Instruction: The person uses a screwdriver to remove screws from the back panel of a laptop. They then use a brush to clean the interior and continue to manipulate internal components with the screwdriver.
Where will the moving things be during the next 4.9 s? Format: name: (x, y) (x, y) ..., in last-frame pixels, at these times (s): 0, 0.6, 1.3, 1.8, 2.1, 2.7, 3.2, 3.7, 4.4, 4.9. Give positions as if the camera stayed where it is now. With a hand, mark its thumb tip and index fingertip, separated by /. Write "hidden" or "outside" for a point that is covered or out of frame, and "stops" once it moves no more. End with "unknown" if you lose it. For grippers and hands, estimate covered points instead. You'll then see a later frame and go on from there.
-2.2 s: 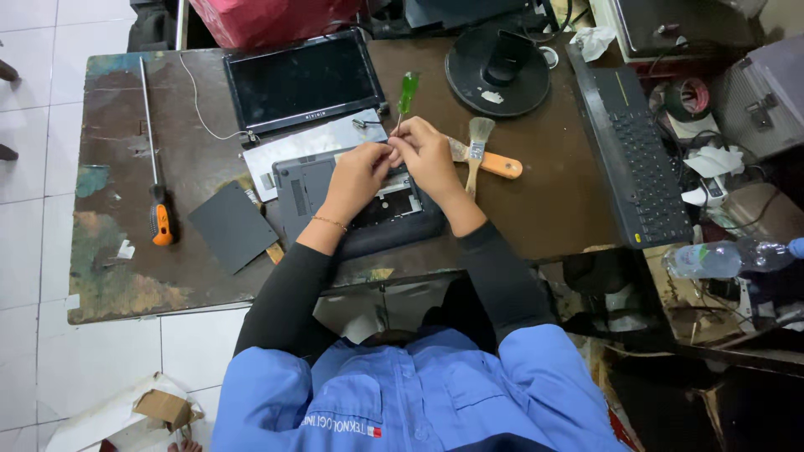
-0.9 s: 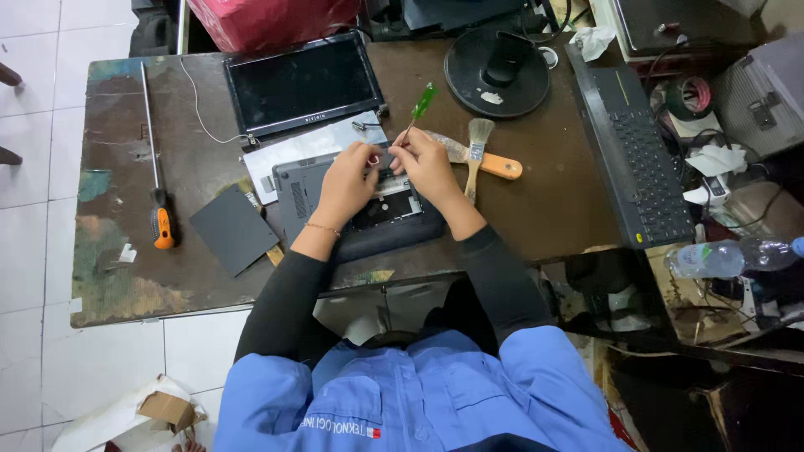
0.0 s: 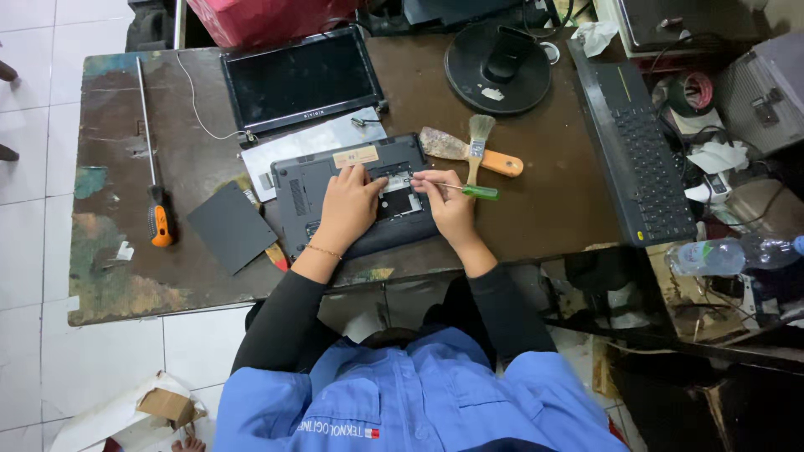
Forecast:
green-handled screwdriver: (460, 188) (472, 185) (497, 200) (446, 207) (416, 237) (480, 191) (495, 189) (493, 209) (479, 212) (432, 139)
left hand: (375, 191)/(383, 185) (381, 196)/(382, 186) (393, 185)/(388, 177) (391, 195)/(387, 165) (394, 205)/(392, 176) (378, 201)/(383, 189) (386, 209)/(377, 184) (391, 222)/(380, 194) (393, 217)/(385, 200) (386, 177)/(388, 149)
right hand: (424, 179)/(425, 178) (435, 178)/(436, 178) (459, 188)/(463, 183) (420, 197)/(413, 193) (399, 205)/(396, 204) (422, 192)/(434, 184) (455, 194)/(457, 189) (449, 211)/(447, 207) (441, 214)/(440, 210) (409, 155)/(409, 154)

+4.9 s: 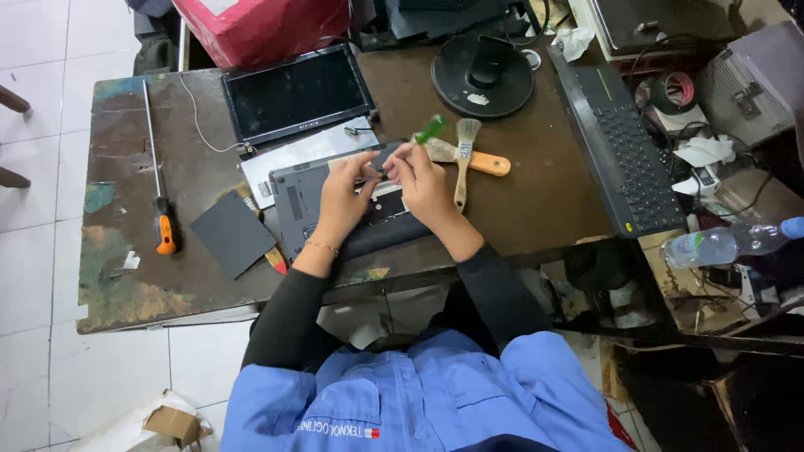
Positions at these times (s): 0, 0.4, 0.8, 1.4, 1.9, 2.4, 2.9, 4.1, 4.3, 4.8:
green-handled screwdriver: (416, 142) (408, 127) (408, 127) (408, 127) (407, 126) (405, 125) (409, 125) (398, 122) (398, 120) (392, 119)
left hand: (376, 182)/(376, 154) (376, 176)/(377, 137) (377, 178)/(381, 141) (372, 175)/(376, 148) (371, 173)/(379, 151) (368, 170)/(375, 149) (368, 171)/(375, 152) (373, 168)/(377, 154) (381, 171)/(383, 159) (384, 169)/(379, 166)
right hand: (395, 158)/(395, 156) (391, 144)/(391, 146) (391, 145)/(391, 146) (392, 146)/(390, 147) (391, 146)/(390, 146) (389, 146)/(389, 146) (392, 145)/(392, 146) (381, 145)/(387, 146) (379, 144)/(388, 146) (385, 133)/(406, 107)

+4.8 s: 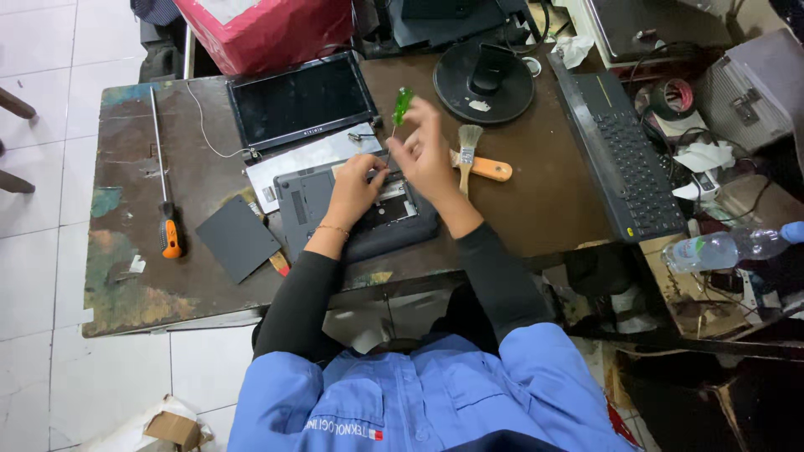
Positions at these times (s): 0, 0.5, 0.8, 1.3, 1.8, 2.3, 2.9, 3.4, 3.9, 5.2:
green-handled screwdriver: (396, 124) (393, 122) (393, 123) (391, 124) (392, 124) (395, 125) (396, 125) (394, 127) (396, 126) (484, 208)
left hand: (387, 173)/(382, 171) (384, 172)/(383, 169) (383, 170)/(383, 169) (374, 187)/(376, 183) (373, 198)/(381, 182) (374, 195)/(381, 185) (373, 198)/(382, 185) (373, 198)/(381, 185) (378, 194)/(377, 190) (363, 206)/(351, 183)
right hand: (388, 138)/(410, 113) (394, 104)/(388, 84) (388, 110)/(391, 78) (390, 114)/(391, 71) (391, 115)/(392, 72) (394, 114)/(395, 72) (396, 115)/(401, 74) (394, 117)/(395, 76) (397, 117)/(401, 76) (487, 213)/(500, 198)

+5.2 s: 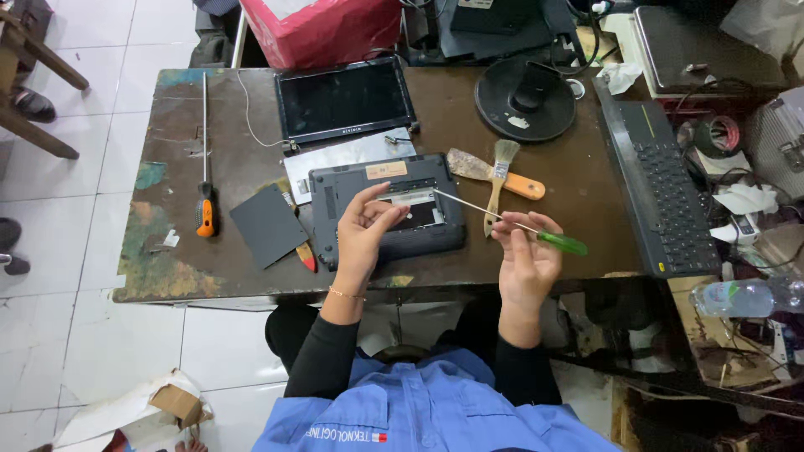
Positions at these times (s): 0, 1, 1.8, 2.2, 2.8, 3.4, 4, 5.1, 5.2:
green-handled screwdriver: (518, 225) (519, 282) (522, 273) (522, 233) (516, 202) (503, 222) (498, 224) (478, 179) (478, 179)
left hand: (397, 209)/(387, 185) (402, 237)/(405, 228) (408, 242)/(405, 234) (411, 240)/(408, 232) (416, 226)/(412, 218) (411, 222)/(407, 215) (412, 221)/(409, 213) (368, 199)/(371, 193) (374, 202)/(378, 194)
right hand: (520, 231)/(535, 217) (507, 278)/(506, 273) (509, 269)/(506, 264) (458, 237)/(457, 231) (428, 226)/(438, 218) (416, 227)/(422, 223) (418, 225)/(425, 224) (421, 186)/(423, 182) (421, 187)/(423, 182)

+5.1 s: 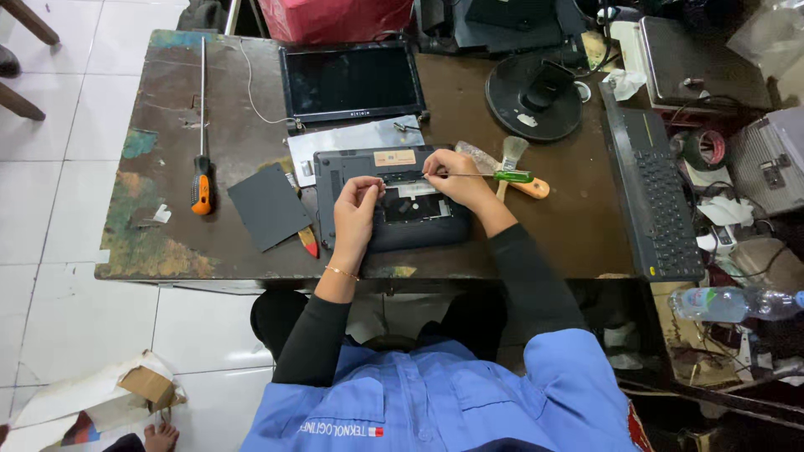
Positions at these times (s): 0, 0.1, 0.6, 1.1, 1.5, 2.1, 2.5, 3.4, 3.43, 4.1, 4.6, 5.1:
green-handled screwdriver: (485, 176) (485, 176) (485, 175) (490, 171) (493, 170) (517, 163) (537, 168) (546, 136) (548, 140) (525, 177) (504, 160) (467, 123)
left hand: (374, 188)/(378, 182) (380, 190)/(385, 183) (403, 185)/(409, 179) (400, 190)/(413, 182) (406, 178)/(410, 175) (423, 167)/(424, 170) (421, 174)/(420, 166) (419, 189)/(424, 182) (420, 191)/(424, 185) (435, 206)/(435, 202) (433, 190)/(433, 184) (415, 174)/(422, 169)
right hand: (427, 178)/(429, 175) (427, 179)/(430, 175) (427, 176)/(428, 173) (427, 175)/(430, 170) (427, 172)/(431, 166) (428, 167)/(437, 164) (445, 163)/(456, 160) (464, 176)/(470, 164) (464, 178)/(471, 167) (450, 202)/(451, 198) (443, 183)/(442, 180) (433, 157)/(434, 154)

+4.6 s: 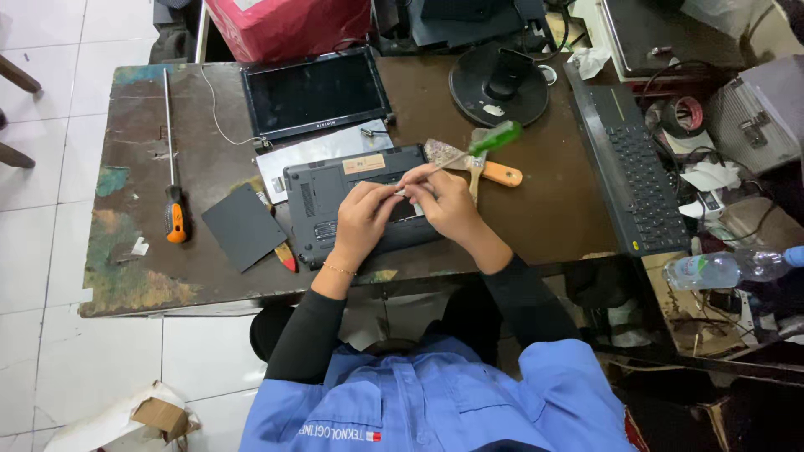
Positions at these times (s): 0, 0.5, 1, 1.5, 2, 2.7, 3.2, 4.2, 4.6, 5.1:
green-handled screwdriver: (462, 156) (430, 123) (425, 123) (428, 124) (435, 125) (433, 127) (465, 132) stops
left hand: (398, 194)/(397, 188) (385, 179)/(392, 174) (378, 186)/(392, 177) (378, 187)/(391, 178) (378, 189)/(394, 178) (381, 192)/(393, 179) (368, 176)/(371, 169) (382, 192)/(390, 181) (382, 195)/(390, 181) (383, 206)/(390, 180)
right hand: (406, 186)/(405, 183) (400, 160)/(401, 157) (398, 166)/(398, 162) (399, 164)/(400, 160) (401, 163)/(402, 160) (400, 165)/(401, 161) (420, 161)/(420, 159) (413, 163)/(418, 160) stops

